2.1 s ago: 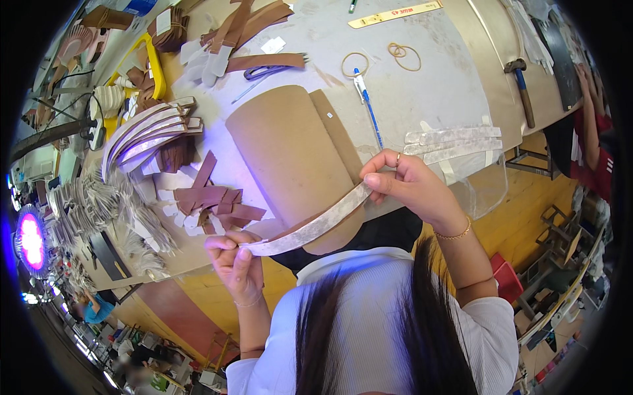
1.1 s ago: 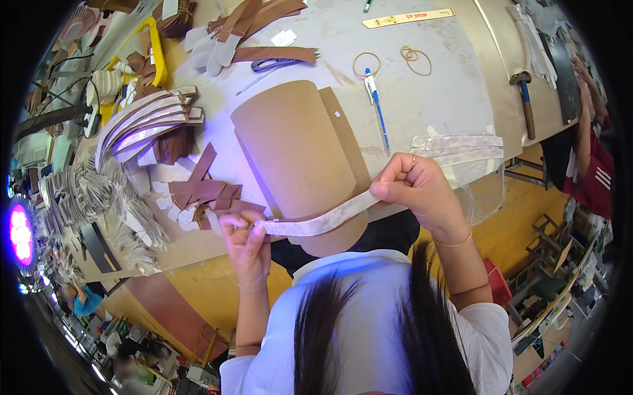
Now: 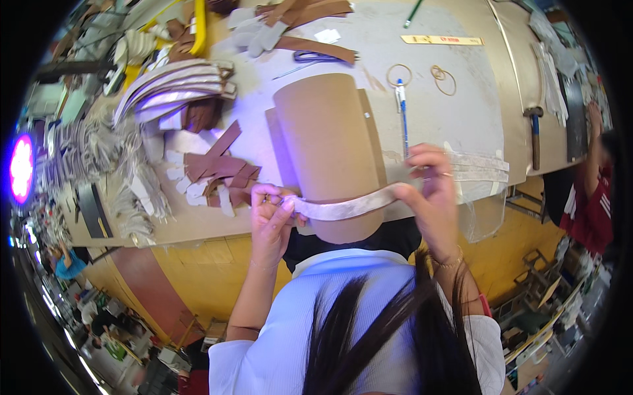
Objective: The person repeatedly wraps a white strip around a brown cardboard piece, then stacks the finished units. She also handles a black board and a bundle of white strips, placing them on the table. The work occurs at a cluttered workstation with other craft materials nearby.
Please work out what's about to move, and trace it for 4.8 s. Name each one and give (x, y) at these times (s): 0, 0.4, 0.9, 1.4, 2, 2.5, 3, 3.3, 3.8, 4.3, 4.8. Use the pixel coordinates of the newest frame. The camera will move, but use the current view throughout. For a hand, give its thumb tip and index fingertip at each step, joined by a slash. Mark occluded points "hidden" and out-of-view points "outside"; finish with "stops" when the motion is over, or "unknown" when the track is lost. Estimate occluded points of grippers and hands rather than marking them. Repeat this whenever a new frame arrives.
white strip: (346, 209) (382, 189) (335, 211) (328, 216) (168, 79) (155, 78) stops
white strip: (469, 158) (469, 158) (469, 158) hidden hidden (494, 144) (503, 146) (502, 137) (360, 191) (347, 186) (339, 185)
brown strip with gray tab: (346, 214) (378, 186) (337, 203) (329, 213) (165, 84) hidden hidden hidden hidden hidden hidden
brown strip with gray tab: (289, 16) (289, 16) (289, 16) (289, 16) (289, 16) (289, 16) outside (416, 97) (348, 171) (343, 172) (337, 174)
left hand: (289, 202)/(275, 190) (282, 206)/(260, 191) (290, 205)/(276, 185) (248, 218)/(242, 209) (117, 108)/(122, 101) (211, 41)/(207, 34) (290, 29)/(283, 23) (324, 69)/(327, 57) (292, 176)/(309, 168) (288, 177)/(311, 170) (293, 189)/(298, 172)
right hand: (394, 184)/(404, 167) (322, 264)/(301, 220) (380, 229)/(374, 178) (463, 166)/(461, 152) (465, 163)/(466, 157) (495, 148)/(494, 144) (506, 150)/(505, 147) (507, 147)/(509, 137) (361, 183)/(364, 174) (327, 181)/(335, 176) (350, 186)/(356, 171)

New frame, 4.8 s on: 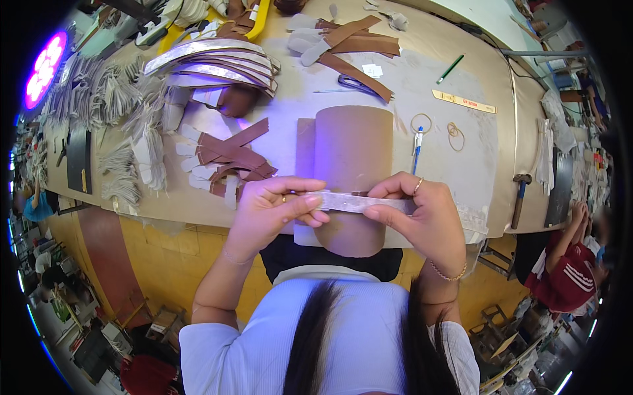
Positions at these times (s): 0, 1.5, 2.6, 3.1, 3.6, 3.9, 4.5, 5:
white strip: (366, 204) (361, 206) (339, 209) (350, 203) (340, 204) (344, 200) (330, 194) (206, 53)
brown strip with gray tab: (360, 195) (358, 200) (346, 201) (357, 196) (348, 197) (352, 194) (335, 201) (206, 57)
left hand: (314, 198)/(320, 184) (293, 199)/(279, 181) (296, 199)/(280, 181) (296, 195)/(282, 178) (302, 196)/(284, 181) (296, 196)/(285, 178) (254, 166)/(253, 157) (149, 61)/(149, 54)
right hand: (370, 207)/(376, 197) (398, 196)/(397, 202) (380, 195)/(379, 194) (370, 235)/(391, 181) (351, 261)/(368, 195) (388, 240)/(388, 183) (446, 212)/(454, 196) (444, 208)/(452, 199)

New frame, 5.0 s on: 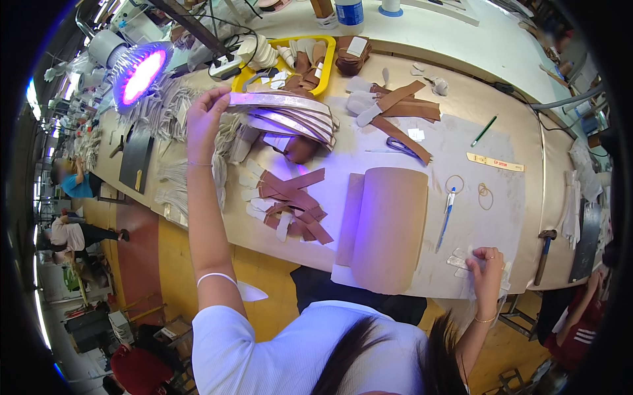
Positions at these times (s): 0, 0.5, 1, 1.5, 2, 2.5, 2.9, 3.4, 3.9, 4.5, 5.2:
white strip: hidden (475, 249) (497, 241) (492, 247) (397, 256) (399, 249) (394, 250) (396, 251) (393, 254) (378, 255) (366, 256)
brown strip with gray tab: (396, 97) (396, 97) (399, 99) (402, 241) (399, 241) (396, 241) (393, 242) (397, 243) (393, 244) (386, 247) (381, 248)
left hand: (227, 96)/(228, 89) (363, 121)/(361, 104) (378, 116)/(377, 105) (373, 228)/(374, 215) (354, 230)/(366, 228) (361, 243)/(369, 230) (359, 242)/(366, 230) (359, 240)/(364, 229) (344, 238)/(337, 223) (340, 238)/(331, 221) (339, 238)/(330, 222)
right hand: (470, 263)/(478, 255) (482, 255)/(484, 253) (502, 252)/(503, 247) (497, 255)/(498, 243) (395, 254)/(398, 250) (391, 247)/(396, 245) (403, 251)/(409, 246) (400, 251)/(414, 247) (424, 256)/(429, 255) (411, 253)/(411, 256) (408, 253)/(404, 256)

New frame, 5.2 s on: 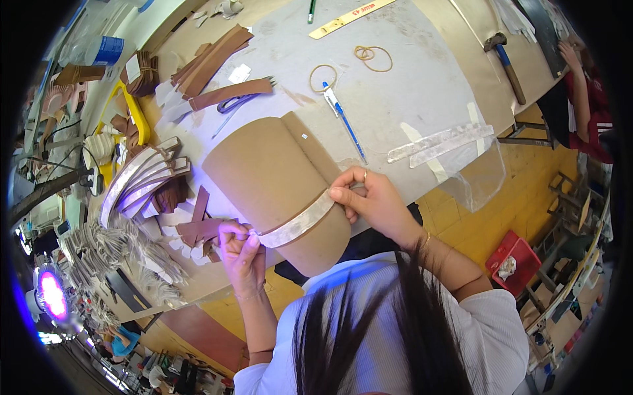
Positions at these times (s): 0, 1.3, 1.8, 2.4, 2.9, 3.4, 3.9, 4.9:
white strip: (301, 223) (292, 225) (142, 172) (122, 182) stops
white strip: (433, 140) hidden (422, 148) (413, 127) (426, 107) (419, 98) (418, 106) (262, 252)
brown strip with gray tab: (296, 216) (280, 242) (138, 179) hidden hidden hidden hidden hidden
brown strip with gray tab: (211, 65) (211, 65) (211, 65) (211, 65) (214, 69) (241, 77) (217, 66) (297, 208)
brown strip with gray tab: (226, 94) (226, 94) (226, 94) (226, 94) (226, 94) (254, 93) (227, 84) (227, 84)
left hand: (255, 239)/(238, 231) (209, 254)/(204, 245) (109, 220)/(105, 214) (172, 130)/(162, 116) (185, 106)/(185, 99) (194, 110)/(194, 106) (196, 99)/(191, 104) (235, 228)/(269, 217)
right hand: (333, 192)/(335, 195) (418, 163)/(412, 143) (436, 150)/(436, 136) (433, 128)/(432, 122) (445, 104)/(444, 101) (446, 97)/(445, 93) (450, 105)/(447, 99) (303, 228)/(315, 220)

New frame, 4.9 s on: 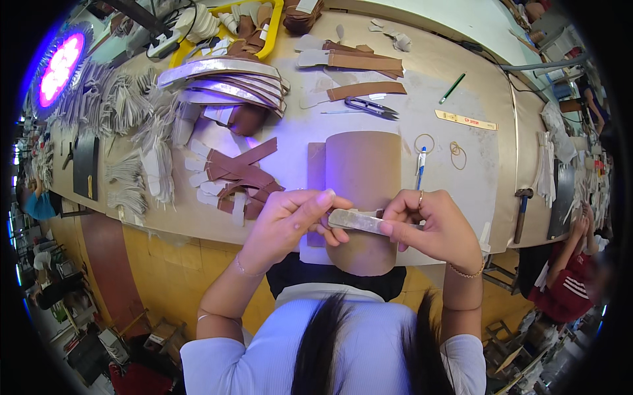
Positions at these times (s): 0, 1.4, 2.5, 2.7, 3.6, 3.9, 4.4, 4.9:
white strip: (374, 225) (373, 218) (372, 220) (364, 222) (354, 220) (352, 220) (348, 213) (374, 207)
brown strip with gray tab: (377, 213) (371, 209) (371, 210) (367, 212) (362, 211) (359, 211) (352, 206) (371, 202)
left hand: (325, 193)/(345, 206) (335, 212)/(337, 200) (314, 209)/(301, 189) (312, 210)/(296, 190) (304, 209)/(289, 187) (306, 211)/(290, 191) (314, 211)/(300, 192) (337, 204)/(327, 189)
right hand: (383, 230)/(391, 230) (385, 217)/(394, 217) (413, 217)/(418, 221) (405, 215)/(408, 220) (390, 205)/(384, 212) (387, 210)/(384, 211) (373, 246)/(386, 200) (416, 253)/(409, 198)

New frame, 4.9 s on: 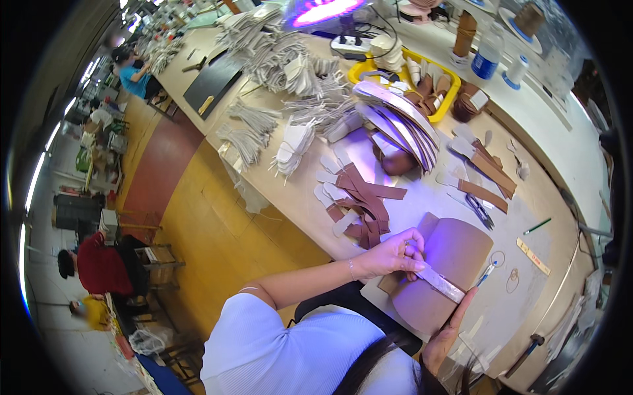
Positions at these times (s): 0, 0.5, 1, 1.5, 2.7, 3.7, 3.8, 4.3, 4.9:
white strip: (439, 283) (451, 251) (399, 101) (392, 99) stops
white strip: hidden hidden hidden hidden (512, 330) (436, 301) (436, 301) (432, 303) (427, 305)
brown strip with gray tab: (440, 278) (448, 256) (397, 104) hidden hidden hidden hidden hidden hidden
brown strip with gray tab: (480, 194) (480, 194) (480, 194) (480, 194) (457, 306) hidden hidden (437, 299) (435, 301)
left hand: (421, 266)/(419, 250) (431, 213)/(440, 209) (366, 83)/(369, 78) (436, 138)/(442, 126) (434, 276)/(443, 267) (424, 272)/(430, 273) (422, 279)/(430, 274) (417, 278)/(423, 270) (407, 274)/(407, 255)
right hand: (452, 331)/(466, 291) (498, 324)/(498, 295) (504, 331)/(497, 307) (472, 339)/(486, 330) (509, 337)/(514, 330) (437, 294)/(440, 299) (437, 294)/(440, 298) (440, 307)/(445, 307) (436, 313)/(449, 310)

